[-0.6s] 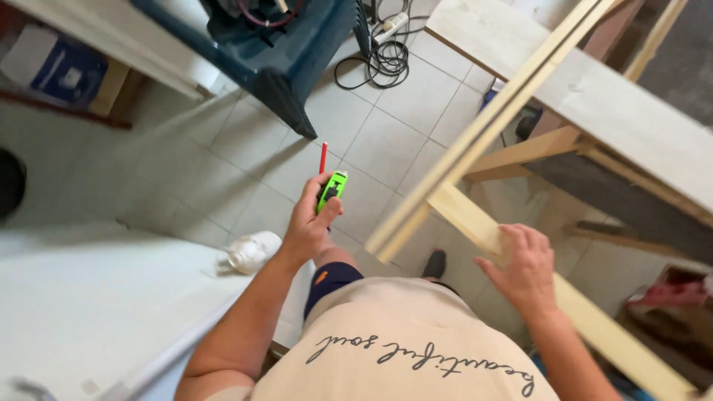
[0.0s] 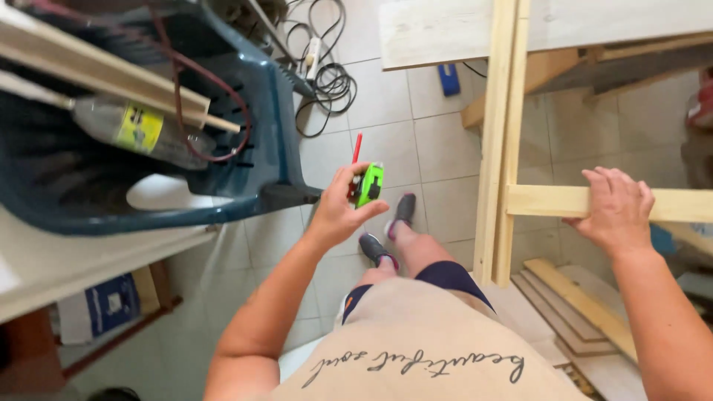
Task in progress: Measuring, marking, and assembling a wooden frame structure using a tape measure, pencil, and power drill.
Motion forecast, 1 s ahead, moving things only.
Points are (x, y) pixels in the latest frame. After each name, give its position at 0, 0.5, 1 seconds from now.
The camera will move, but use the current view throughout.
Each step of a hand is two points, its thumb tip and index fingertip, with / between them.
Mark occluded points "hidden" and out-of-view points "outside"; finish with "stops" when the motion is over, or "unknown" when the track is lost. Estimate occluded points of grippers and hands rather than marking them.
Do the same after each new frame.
green tape measure: (370, 185) (467, 44) outside
red pencil: (356, 150) outside outside
left hand: (385, 205)/(372, 168) (477, 77)/(475, 30) outside
right hand: (566, 223)/(588, 171) (631, 220)/(619, 205) unknown

